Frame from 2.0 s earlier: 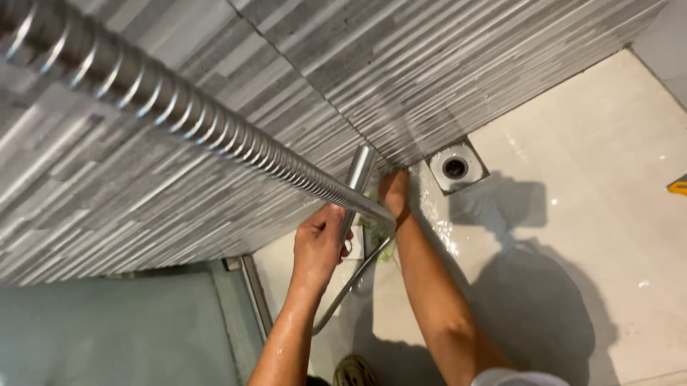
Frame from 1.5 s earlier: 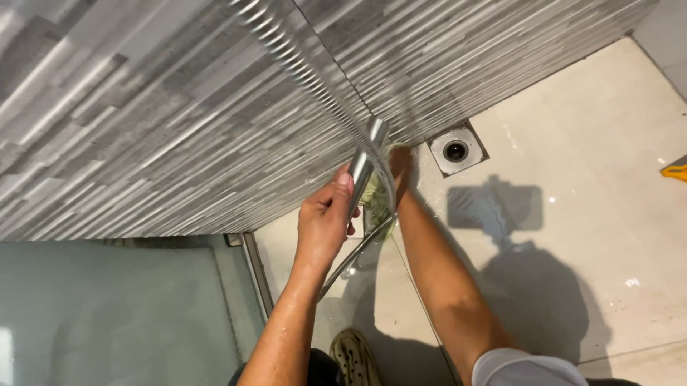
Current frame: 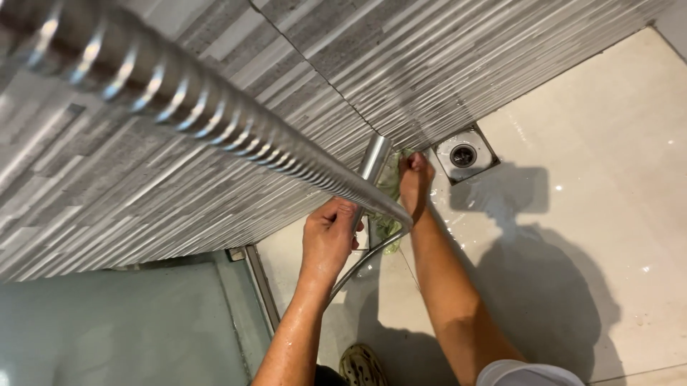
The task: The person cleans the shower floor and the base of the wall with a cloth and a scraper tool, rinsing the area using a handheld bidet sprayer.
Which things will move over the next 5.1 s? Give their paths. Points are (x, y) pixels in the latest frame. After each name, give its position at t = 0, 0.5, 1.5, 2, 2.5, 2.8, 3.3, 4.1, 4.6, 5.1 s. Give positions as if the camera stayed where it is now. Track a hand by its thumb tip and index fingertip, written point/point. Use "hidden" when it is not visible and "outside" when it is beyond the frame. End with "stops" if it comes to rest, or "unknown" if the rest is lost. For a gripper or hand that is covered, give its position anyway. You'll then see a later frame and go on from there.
chrome handheld bidet sprayer with hose: (363, 184) (367, 185) (368, 184) (362, 183) (380, 180) (375, 177) (356, 194) (315, 232) (310, 230) (327, 223)
light green cloth: (389, 193) (385, 206) (385, 209) (381, 200) (392, 185) (411, 172) (454, 178) (483, 197) (403, 180) (429, 176)
left hand: (350, 195)/(361, 216) (358, 198)/(363, 196) (357, 188)/(361, 178) (356, 187)/(362, 184) (372, 184)/(375, 177) (366, 185)/(369, 175) (351, 192)/(357, 199) (304, 226)/(325, 238) (297, 227)/(321, 231) (312, 223)/(332, 220)
right hand: (406, 154)/(408, 162) (397, 171)/(395, 165) (396, 148)/(382, 156) (392, 156)/(390, 151) (425, 142)/(433, 132) (448, 129)/(453, 125) (488, 144)/(481, 135) (409, 160)/(411, 158) (399, 148)/(401, 145) (389, 155)/(390, 150)

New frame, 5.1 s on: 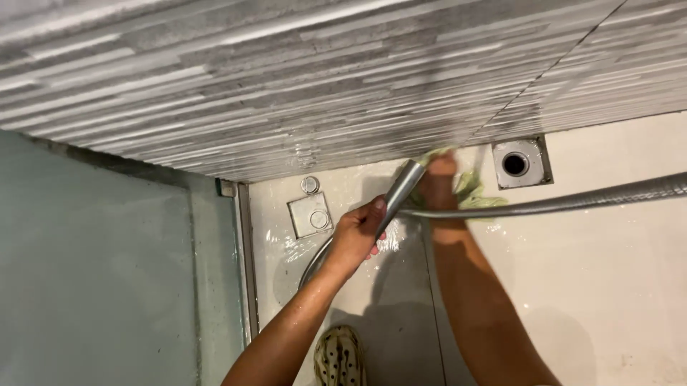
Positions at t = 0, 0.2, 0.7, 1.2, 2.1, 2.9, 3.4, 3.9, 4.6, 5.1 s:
chrome handheld bidet sprayer with hose: (390, 206) (388, 205) (412, 210) (445, 232) (500, 246) (502, 239) (493, 246) (492, 250) (447, 242) (475, 218)
light green cloth: (462, 188) (433, 182) (465, 216) (450, 204) (412, 198) (430, 190) (417, 195) (434, 197) (375, 226) (363, 230)
square metal drain cover: (310, 216) (310, 216) (310, 216) (310, 216) (310, 216) (310, 216) (310, 216) (310, 216) (310, 216) (319, 268)
left hand: (379, 201)/(389, 205) (382, 203)/(388, 196) (410, 220)/(414, 196) (414, 230)/(426, 216) (383, 174)/(393, 159) (417, 158)/(426, 147) (404, 169)/(415, 155) (465, 156)/(484, 147) (366, 208)/(366, 200) (328, 236)/(321, 226)
right hand: (426, 157)/(429, 152) (440, 154)/(443, 149) (402, 216)/(399, 207) (458, 220)/(449, 217) (507, 241)/(505, 232) (508, 234)/(502, 224) (499, 242)/(495, 233) (501, 243)/(499, 237) (449, 226)/(447, 219) (481, 191)/(477, 189)

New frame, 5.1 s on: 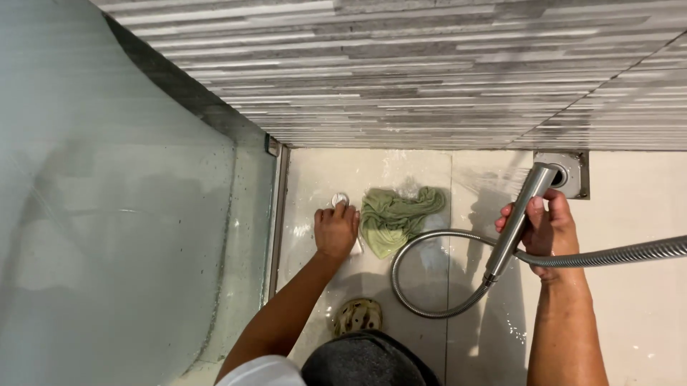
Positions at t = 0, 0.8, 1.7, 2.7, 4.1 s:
chrome handheld bidet sprayer with hose: (520, 220) (500, 226) (490, 237) (531, 269) (531, 249)
light green cloth: (395, 216) (404, 216) (351, 152) (454, 178) (342, 205)
square metal drain cover: (350, 241) (337, 283) stops
left hand: (360, 215)/(354, 204) (387, 203)/(385, 202) (330, 139)/(323, 142) (413, 153)/(410, 155) (312, 177)/(292, 165)
right hand: (533, 194)/(527, 193) (511, 204)/(506, 201) (502, 222)/(495, 218) (556, 255)/(541, 251) (551, 235)/(539, 242)

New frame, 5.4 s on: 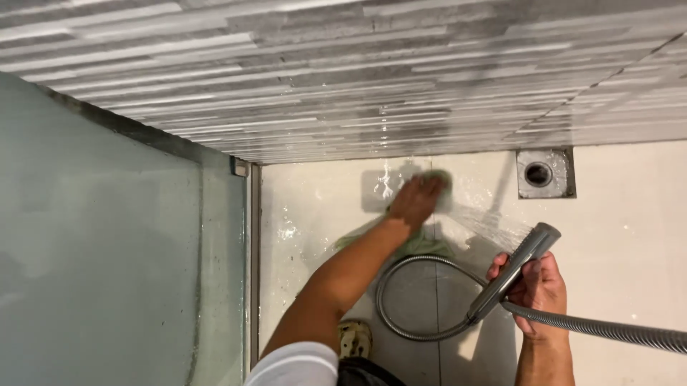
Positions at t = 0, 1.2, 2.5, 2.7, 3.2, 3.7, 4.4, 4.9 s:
chrome handheld bidet sprayer with hose: (515, 271) (484, 269) (371, 213) (370, 216) (374, 216) (372, 214) (357, 207) (414, 227)
light green cloth: (413, 231) (284, 254) stops
yellow scraper: hidden hidden (643, 261) (450, 255) (419, 173) (417, 195) (423, 228) (437, 307)
small round metal drain insert: hidden (382, 203) (370, 218) stops
left hand: (423, 194)/(438, 177) (382, 232)/(392, 203) (378, 209)/(386, 202) (376, 210)/(382, 201) (378, 213)/(380, 198) (376, 211)/(379, 197) (359, 207)/(364, 196) (391, 249)/(395, 221)
right hand: (537, 261)/(520, 256) (500, 245)/(492, 247) (609, 267)/(630, 264) (458, 263)/(469, 250) (416, 194)/(424, 187) (415, 203)/(423, 195) (432, 244)/(437, 230) (425, 243)/(412, 228)

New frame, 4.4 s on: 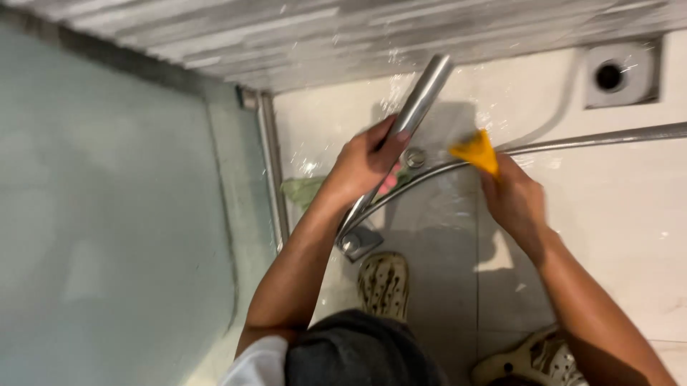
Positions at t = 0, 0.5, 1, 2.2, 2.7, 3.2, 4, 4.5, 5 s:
chrome handheld bidet sprayer with hose: (399, 134) (468, 155) (408, 171) (284, 197) (283, 199) (278, 197) (279, 201) (269, 161) (270, 183)
light green cloth: (307, 192) (307, 192) (345, 191) (307, 189) stops
yellow scraper: (480, 155) (505, 249) (505, 249) (346, 144) (290, 122) (276, 114) (284, 137) (312, 136) (267, 99)
left hand: (403, 134)/(407, 120) (438, 182)/(443, 148) (369, 169)/(359, 157) (295, 205)/(304, 202) (291, 207)/(300, 199) (290, 207)/(299, 204) (293, 206)/(293, 199) (277, 166)/(278, 157) (280, 192)/(284, 184)
right hand: (485, 173)/(491, 157) (482, 173)/(464, 157) (426, 189)/(420, 169) (378, 151)/(374, 127) (313, 122)/(300, 111) (314, 118)/(298, 110) (319, 140)/(306, 129) (350, 140)/(344, 120) (311, 98)/(300, 89)

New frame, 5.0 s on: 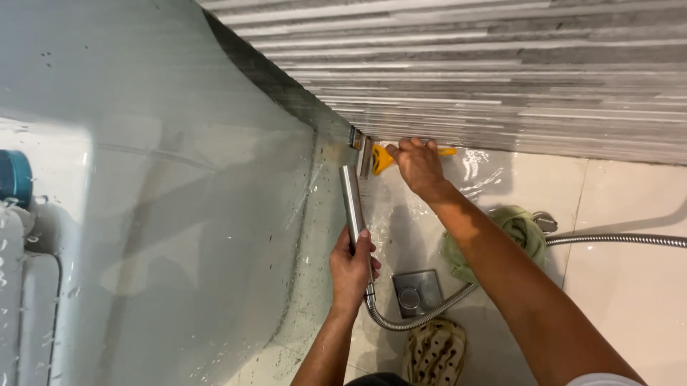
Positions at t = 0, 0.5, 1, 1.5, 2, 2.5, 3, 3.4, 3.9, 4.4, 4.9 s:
chrome handheld bidet sprayer with hose: (356, 223) (361, 222) (362, 221) (385, 220) (357, 231) (328, 233) (358, 236) (361, 237) (343, 230) (350, 232) (348, 231)
light green cloth: (505, 241) (505, 241) (505, 241) (464, 241) (487, 259) (313, 239) (356, 176) (395, 174) (402, 213) (409, 194) (413, 183)
yellow scraper: (397, 157) (393, 160) (406, 181) (409, 216) (409, 216) (409, 216) (409, 216) (465, 195) (524, 214) stops
left hand: (366, 233)/(366, 227) (370, 232)/(369, 224) (372, 231)/(371, 224) (396, 230)/(391, 226) (370, 243)/(356, 234) (344, 247)/(332, 240) (369, 249)/(356, 236) (370, 249)/(357, 238) (354, 244)/(344, 234) stops
right hand: (400, 158)/(392, 148) (402, 160)/(390, 149) (408, 190)/(397, 183) (493, 237)/(506, 227) (596, 257)/(592, 242) (414, 233)/(402, 224) (351, 207)/(352, 186) (404, 172)/(410, 160) (400, 233)/(402, 220) (383, 193)/(385, 181) (377, 198)/(377, 179)

